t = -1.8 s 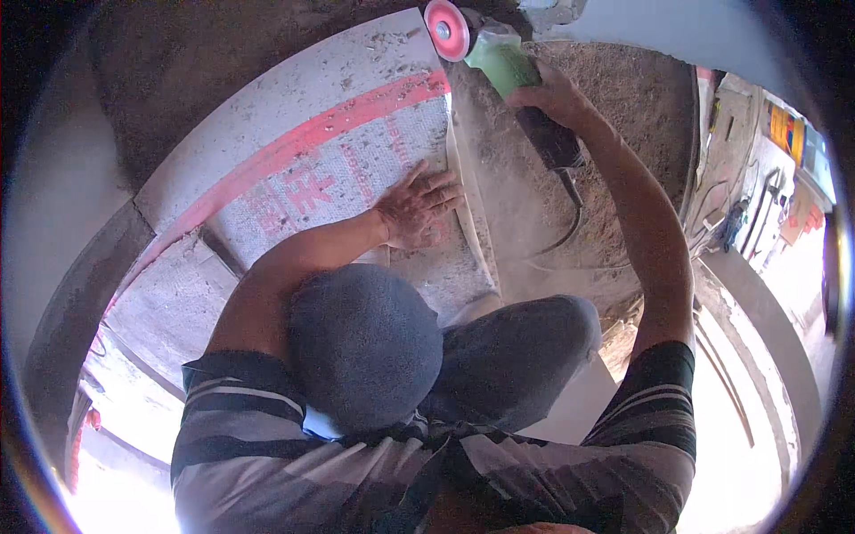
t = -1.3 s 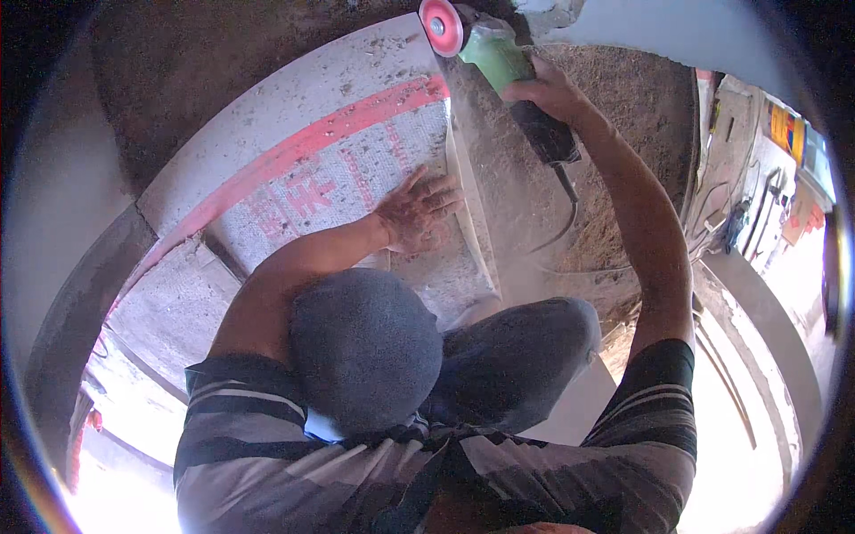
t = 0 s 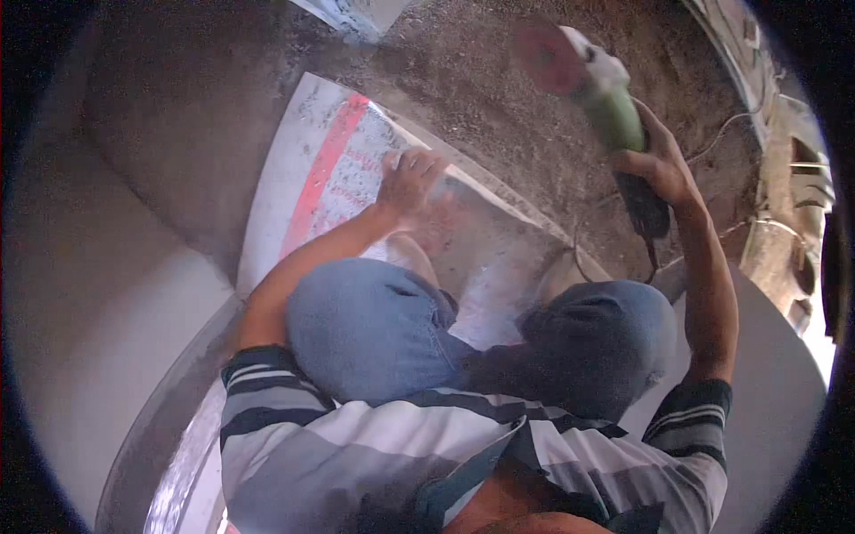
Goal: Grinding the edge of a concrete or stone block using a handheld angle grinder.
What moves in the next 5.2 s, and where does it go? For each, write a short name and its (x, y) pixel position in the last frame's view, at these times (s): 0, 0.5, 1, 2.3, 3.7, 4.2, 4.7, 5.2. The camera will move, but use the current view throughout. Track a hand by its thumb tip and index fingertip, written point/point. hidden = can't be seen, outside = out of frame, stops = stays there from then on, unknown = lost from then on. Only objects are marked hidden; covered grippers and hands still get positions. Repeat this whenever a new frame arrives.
green corded angle grinder with red disc: (617, 127) (661, 195) (668, 210) (707, 278) (644, 164) (463, 90) (440, 83) (433, 80)
left hand: (447, 199)/(444, 159) (401, 150)/(400, 122) (359, 148)/(367, 108) (483, 219)/(515, 199) (390, 144)/(387, 111) (378, 137)/(371, 106) stops
right hand: (617, 157)/(614, 99) (658, 221)/(661, 187) (667, 230)/(668, 207) (717, 251)/(720, 222) (650, 199)/(650, 146) (475, 117)/(465, 84) (446, 105)/(446, 76) (442, 103)/(439, 72)

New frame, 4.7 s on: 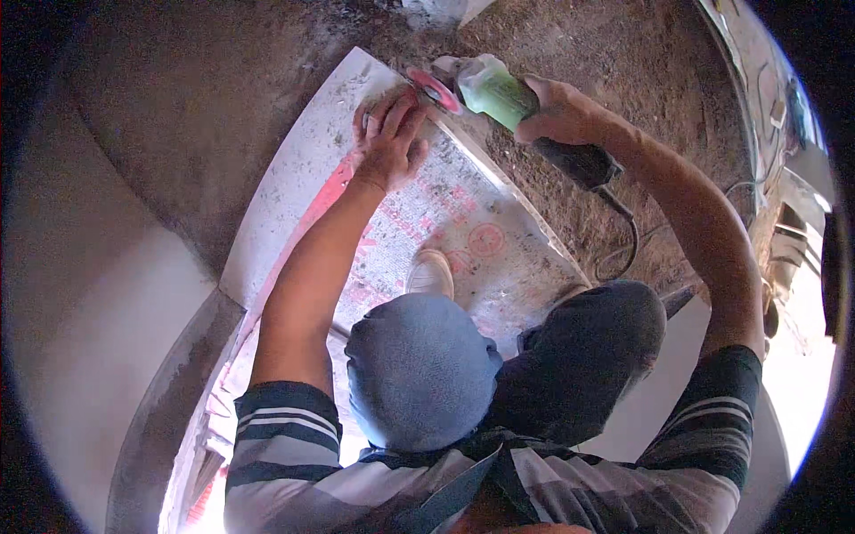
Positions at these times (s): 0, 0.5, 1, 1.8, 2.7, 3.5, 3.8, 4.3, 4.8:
green corded angle grinder with red disc: (516, 107) (508, 101) (501, 87) (488, 75) (464, 55) (593, 111) (647, 181) (664, 213) (680, 234)
left hand: (423, 144)/(424, 107) (425, 143)/(428, 106) (429, 143)/(430, 104) (431, 142)/(431, 106) (432, 145)/(431, 106) (396, 87)/(370, 54) (385, 82)/(364, 50) (348, 54)/(321, 32) (348, 45)/(328, 39)
right hand: (521, 136)/(519, 99) (517, 132)/(512, 92) (510, 117)/(508, 91) (498, 101)/(492, 77) (473, 77)/(463, 54) (598, 152)/(592, 85) (645, 224)/(647, 156) (661, 249)/(664, 189) (675, 264)/(680, 223)

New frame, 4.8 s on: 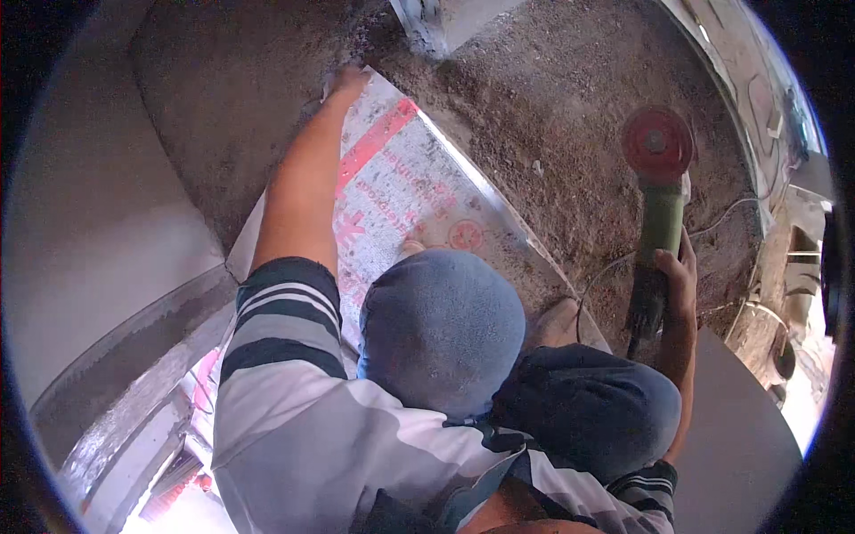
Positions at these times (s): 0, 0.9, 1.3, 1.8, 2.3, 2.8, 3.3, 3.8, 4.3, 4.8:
green corded angle grinder with red disc: (661, 220) (645, 203) (643, 198) (637, 193) (633, 191) (633, 195) (630, 197) (633, 199) (666, 225) (677, 213)
left hand: (370, 72)/(356, 67) (381, 66)/(370, 62) (382, 67)/(370, 61) (381, 67)/(370, 65) (377, 73)/(371, 77) (378, 69)/(371, 68) (374, 71)/(367, 69) (382, 70)/(366, 62) (374, 71)/(364, 72) (684, 173)/(663, 178)
right hand: (658, 248)/(664, 214) (646, 229)/(646, 203) (645, 225)/(644, 200) (638, 217)/(637, 198) (633, 218)/(631, 196) (635, 219)/(633, 198) (633, 221)/(630, 199) (633, 220)/(629, 203) (665, 232)/(655, 221) (681, 224)/(667, 199)

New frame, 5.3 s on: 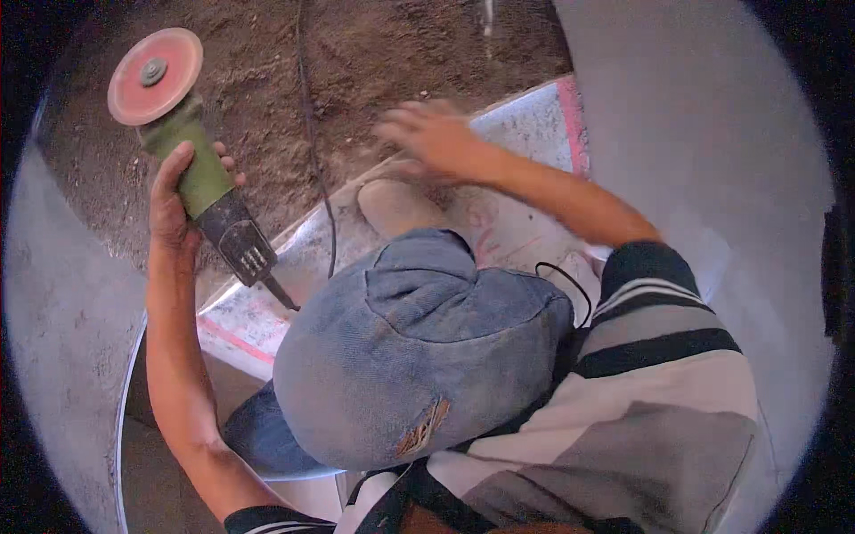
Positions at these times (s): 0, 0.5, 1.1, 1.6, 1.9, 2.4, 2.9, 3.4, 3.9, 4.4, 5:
green corded angle grinder with red disc: (196, 174) (110, 169) (261, 94) (426, 61) (456, 51) (477, 53) (485, 58) (489, 63) (488, 62) (487, 64) (469, 72)
left hand: (182, 147)/(207, 141) (130, 170)/(113, 158) (268, 123)/(269, 90) (443, 87)/(442, 69) (469, 78)/(463, 63) (490, 77)/(485, 63) (496, 82)/(491, 69) (498, 87)/(493, 69) (493, 85)/(491, 68) (495, 88)/(488, 68) (477, 95)/(470, 76)
right hand: (404, 173)/(383, 136) (478, 182)/(452, 144) (464, 182)/(449, 137) (447, 161)/(453, 131) (458, 141)/(472, 115) (509, 113)/(534, 103) (508, 102)/(518, 108) (512, 109)/(511, 116) (507, 106)/(509, 110) (511, 108)/(510, 111) (510, 108)/(511, 102)

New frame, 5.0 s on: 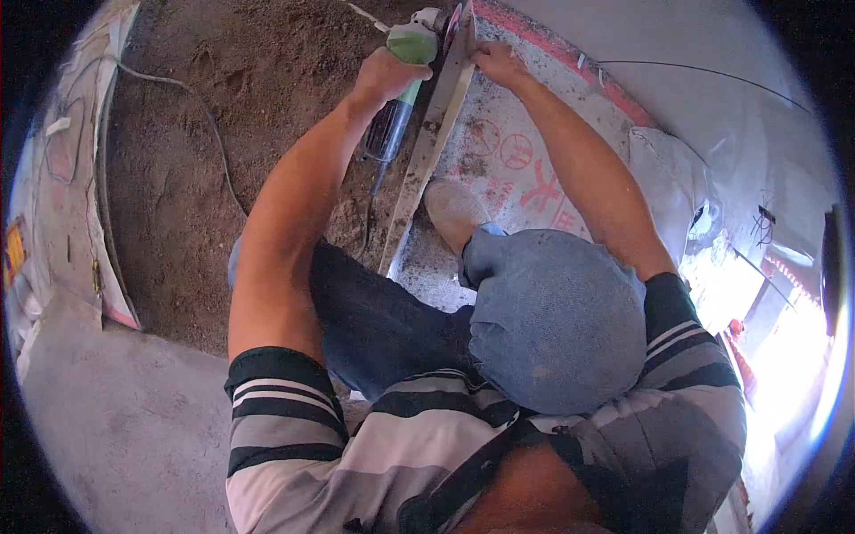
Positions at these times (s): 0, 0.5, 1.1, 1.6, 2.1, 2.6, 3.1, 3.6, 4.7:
green corded angle grinder with red disc: (407, 64) (402, 75) (397, 92) (393, 105) (389, 121) (386, 139) (376, 166) (373, 185) (270, 136)
left hand: (428, 73)/(414, 65) (424, 83)/(412, 74) (416, 106)/(398, 98) (413, 116)/(395, 110) (407, 135)/(386, 124) (402, 152)/(384, 144) (395, 184)/(378, 171) (385, 200)/(370, 184) (285, 142)/(265, 123)
right hand: (468, 58)/(467, 52) (468, 54)/(467, 50) (465, 51)/(469, 57) (465, 47)/(475, 53) (472, 45)/(479, 46) (473, 41)/(482, 37) (474, 39)/(480, 33) (478, 34)/(486, 30) (384, 171)/(364, 122)

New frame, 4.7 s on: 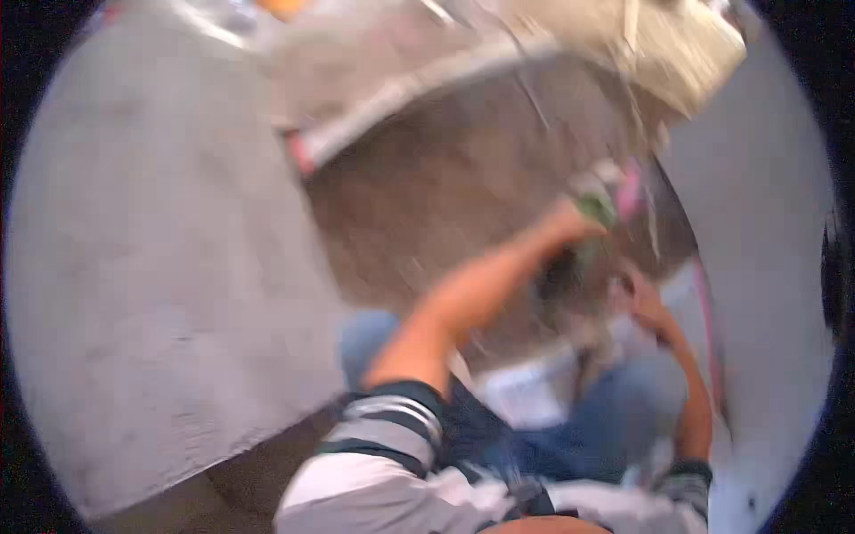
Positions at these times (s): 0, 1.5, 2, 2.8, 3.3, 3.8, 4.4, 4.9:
green corded angle grinder with red disc: (588, 220) (483, 231) (206, 90) outside outside outside (553, 8) (587, 15)
left hand: (596, 233)/(588, 211) (512, 228)/(521, 247) (244, 30)/(278, 67) outside outside outside (560, 5)/(561, 13) (490, 31)/(488, 20)
right hand: (618, 298)/(622, 267) (597, 387)/(620, 321) unknown

